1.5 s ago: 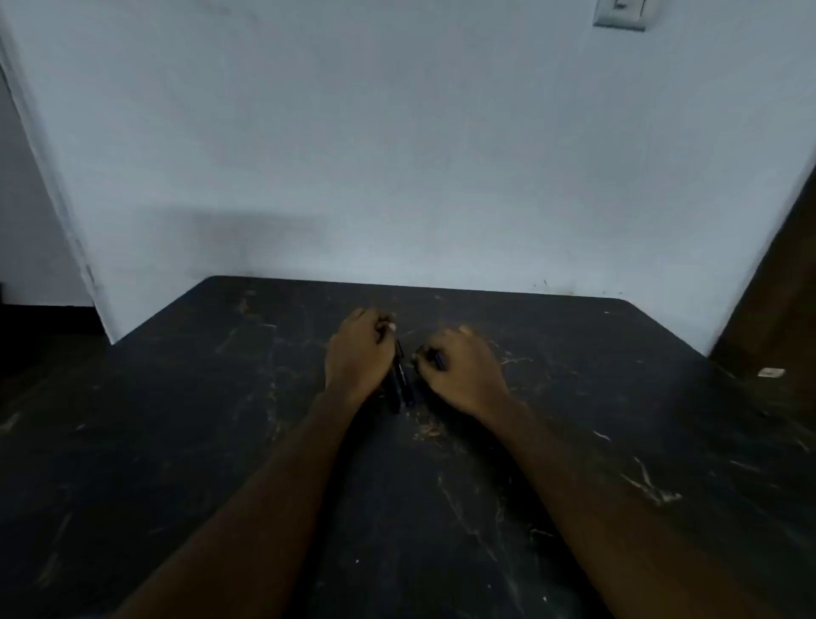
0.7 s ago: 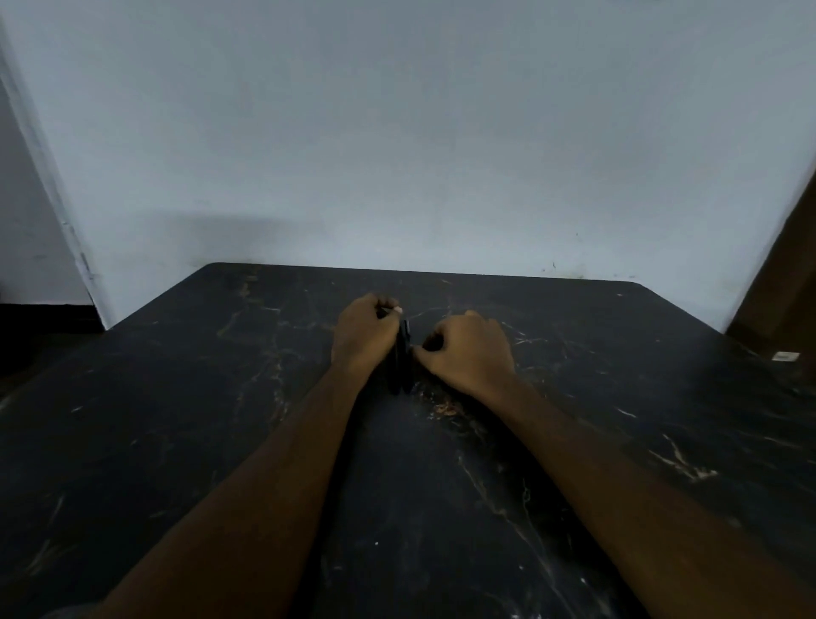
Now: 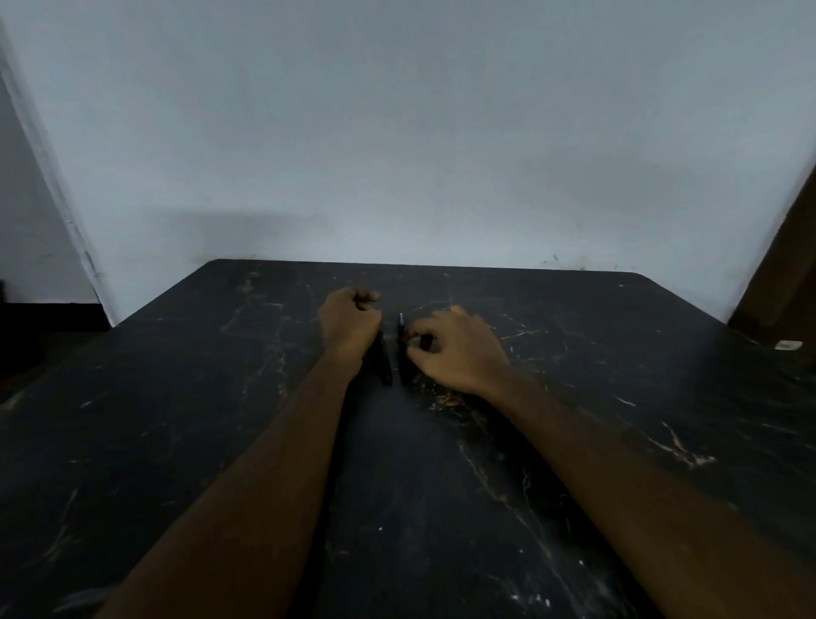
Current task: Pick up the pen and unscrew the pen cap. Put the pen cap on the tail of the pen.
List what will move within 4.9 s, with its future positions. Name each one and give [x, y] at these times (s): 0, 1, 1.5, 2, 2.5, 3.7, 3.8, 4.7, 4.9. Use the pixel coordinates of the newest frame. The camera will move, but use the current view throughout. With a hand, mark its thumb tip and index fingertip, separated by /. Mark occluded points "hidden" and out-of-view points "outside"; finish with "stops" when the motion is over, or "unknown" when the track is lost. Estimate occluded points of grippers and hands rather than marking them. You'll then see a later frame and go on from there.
black pen barrel: [403, 355] [444, 305] [450, 304] [450, 307] [450, 309] [474, 301] [471, 301] [452, 303] [453, 302]
dark pen cap: [402, 325] [403, 281] [421, 291] [422, 290] [418, 289] hidden hidden [329, 337] [329, 337]
black pen grip section with blue tip: hidden hidden hidden hidden hidden [452, 284] [449, 285] [428, 286] [427, 285]
left hand: [366, 316]/[377, 301] [387, 268]/[393, 278] [408, 284]/[410, 273] [411, 286]/[411, 275] [408, 283]/[408, 271] [334, 297]/[323, 304] [343, 288]/[336, 293] [415, 271]/[425, 271] [417, 268]/[423, 272]
right hand: [407, 346]/[408, 343] [443, 308]/[448, 306] [439, 305]/[440, 302] [438, 303]/[437, 306] [432, 299]/[428, 289] [462, 297]/[465, 308] [459, 299]/[464, 309] [442, 298]/[437, 311] [439, 296]/[441, 317]

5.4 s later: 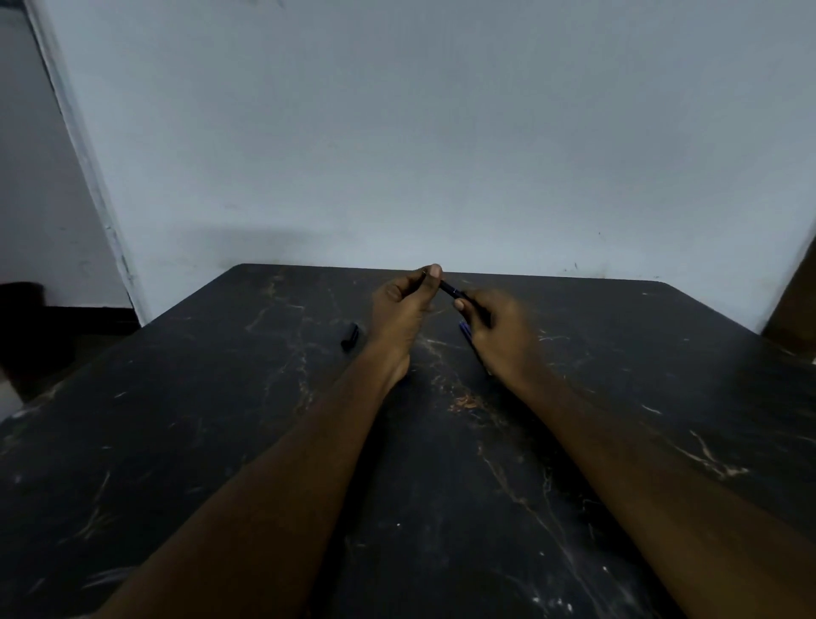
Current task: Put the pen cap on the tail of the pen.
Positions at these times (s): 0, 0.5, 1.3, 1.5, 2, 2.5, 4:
black pen grip section with blue tip: [447, 287] [444, 291] [445, 286] [441, 288] [444, 288] [447, 286] [420, 277]
left hand: [436, 270]/[440, 274] [433, 269]/[431, 281] [430, 273]/[434, 272] [427, 272]/[428, 280] [431, 275]/[433, 276] [433, 277]/[438, 273] [418, 273]/[413, 272]
right hand: [460, 300]/[457, 304] [457, 301]/[451, 303] [462, 299]/[457, 305] [459, 299]/[455, 301] [462, 299]/[455, 302] [463, 300]/[457, 305] [459, 299]/[451, 288]

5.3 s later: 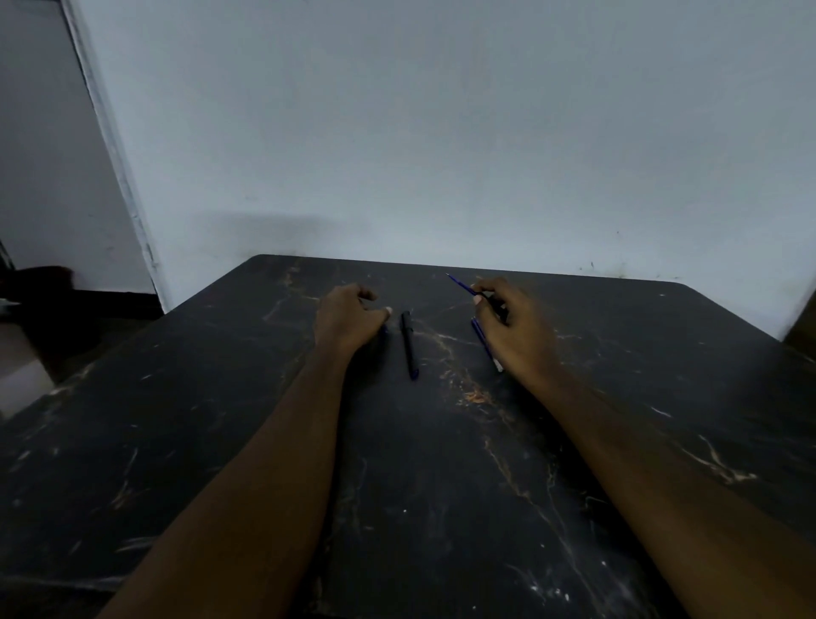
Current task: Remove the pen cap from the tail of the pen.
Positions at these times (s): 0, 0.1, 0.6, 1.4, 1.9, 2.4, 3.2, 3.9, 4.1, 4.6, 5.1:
black pen barrel: [495, 303] [494, 303] [497, 303] [493, 303] [486, 305] [514, 299] [539, 308] [542, 318] [541, 312] [497, 323] [497, 320]
blue ink refill: [463, 285] [464, 285] [465, 283] [462, 285] [454, 289] [429, 299] [520, 315] [524, 331] [525, 333] hidden hidden
left hand: [389, 307]/[373, 297] [384, 304]/[373, 299] [380, 308]/[385, 312] [401, 276]/[396, 290] [441, 272]/[442, 288] [397, 260]/[403, 273] [426, 297]/[425, 295] stops
right hand: [480, 297]/[472, 287] [481, 296]/[473, 287] [482, 296]/[475, 286] [478, 293]/[471, 287] [470, 299]/[462, 292] [498, 298]/[501, 312] [516, 310]/[523, 325] [523, 321]/[540, 326] [521, 315]/[532, 323] [485, 336]/[507, 345] [479, 336]/[498, 341]

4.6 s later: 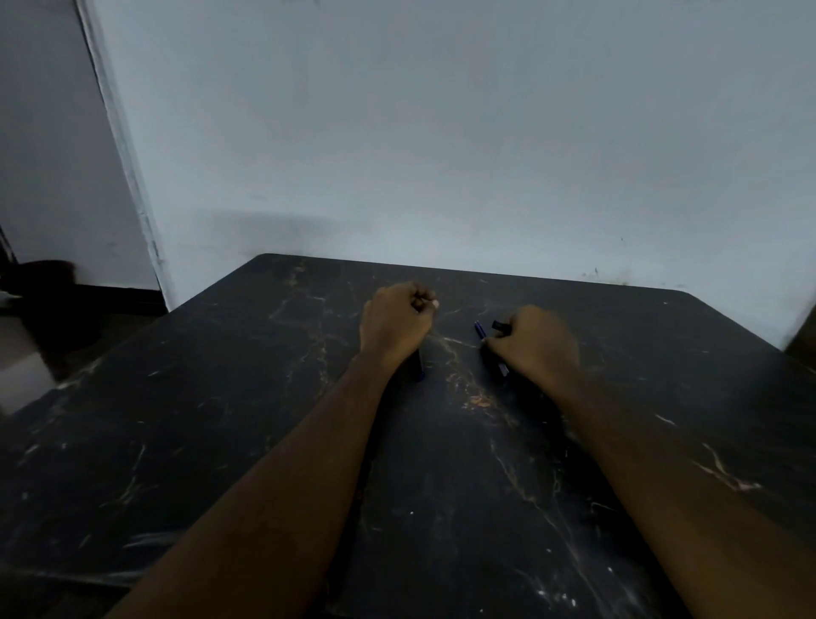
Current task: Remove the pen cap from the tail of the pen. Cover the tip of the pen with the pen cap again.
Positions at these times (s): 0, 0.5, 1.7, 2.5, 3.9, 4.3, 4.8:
black pen barrel: [502, 327] [502, 324] [504, 297] [494, 305] [486, 308] [489, 305] [493, 304]
blue ink refill: [490, 347] [487, 347] [449, 290] [430, 277] [454, 290] [453, 283] [457, 282]
left hand: [433, 299]/[434, 299] [436, 299]/[435, 299] [426, 266]/[432, 278] [401, 260]/[403, 263] [441, 279]/[448, 286] [402, 252]/[409, 268] [394, 311]/[374, 313]
right hand: [490, 340]/[512, 350] [485, 340]/[504, 345] [473, 286]/[481, 312] [482, 307]/[475, 297] [469, 303]/[469, 311] [474, 298]/[473, 309] [479, 298]/[478, 303]

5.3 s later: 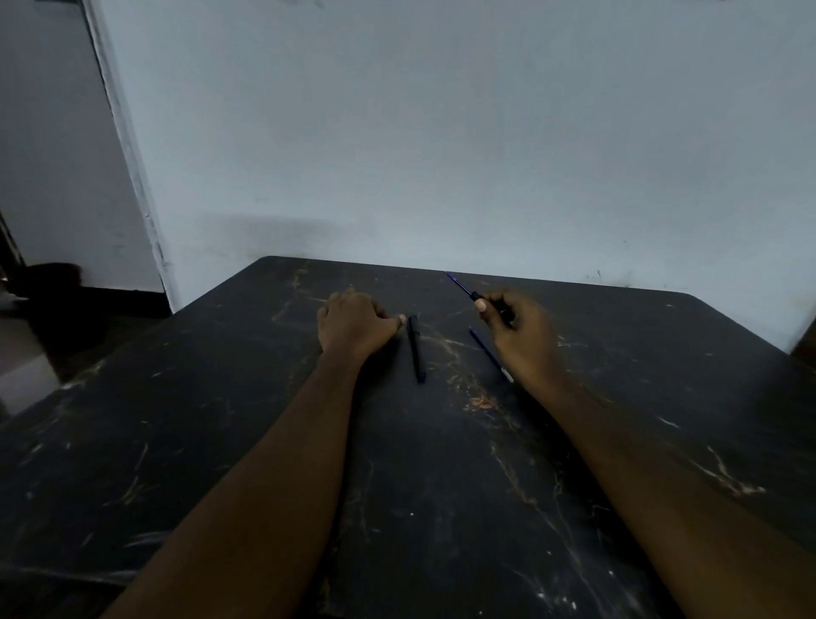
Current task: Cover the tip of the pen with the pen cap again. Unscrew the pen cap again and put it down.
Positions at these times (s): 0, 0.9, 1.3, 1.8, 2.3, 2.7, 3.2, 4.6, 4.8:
black pen grip section with blue tip: hidden [414, 279] [421, 281] [433, 286] [452, 295] [455, 296] stops
left hand: [403, 313]/[385, 319] [403, 263]/[419, 274] [412, 262]/[425, 273] [427, 267]/[436, 282] [445, 278]/[444, 291] [449, 282]/[448, 293] [446, 274]/[443, 287] [450, 276]/[445, 294] [449, 282]/[451, 290]
right hand: [481, 299]/[479, 303] [472, 309]/[471, 306] [469, 312]/[470, 311] [471, 311]/[471, 311] [469, 318]/[475, 310] [472, 310]/[474, 310] stops

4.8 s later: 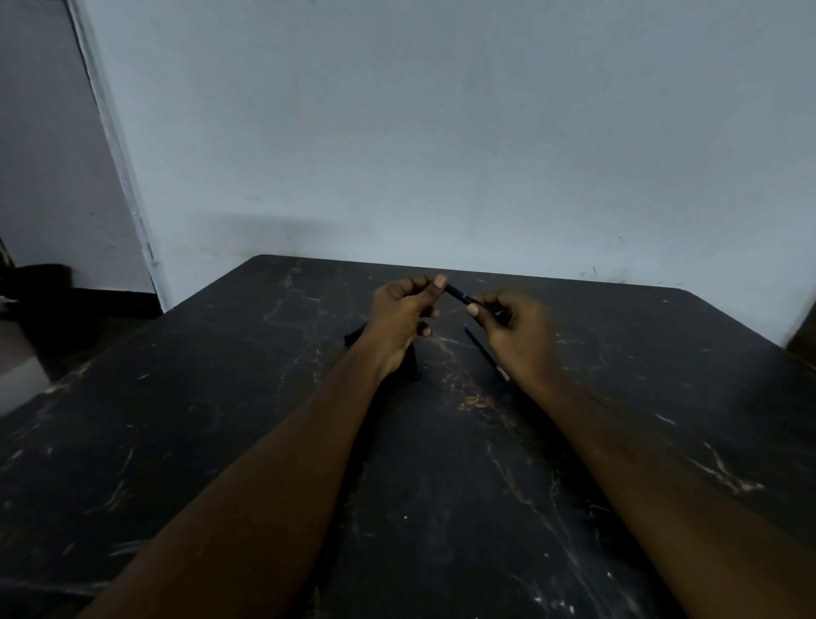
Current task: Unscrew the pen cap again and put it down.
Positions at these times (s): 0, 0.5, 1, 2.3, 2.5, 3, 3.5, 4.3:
dark pen cap: [353, 336] [353, 336] [353, 336] [353, 336] [353, 336] [353, 336] [360, 324] [369, 305]
left hand: [444, 280]/[445, 288] [443, 268]/[440, 287] [442, 268]/[444, 277] [440, 270]/[447, 281] [444, 271]/[448, 283] [441, 272]/[442, 288] [383, 317]/[384, 308] [379, 305]/[381, 314]
right hand: [471, 305]/[473, 303] [471, 306]/[475, 300] [473, 301]/[474, 297] [467, 299]/[472, 307] [465, 301]/[473, 299] [470, 297]/[470, 320] [472, 298]/[472, 302] [478, 296]/[478, 301]

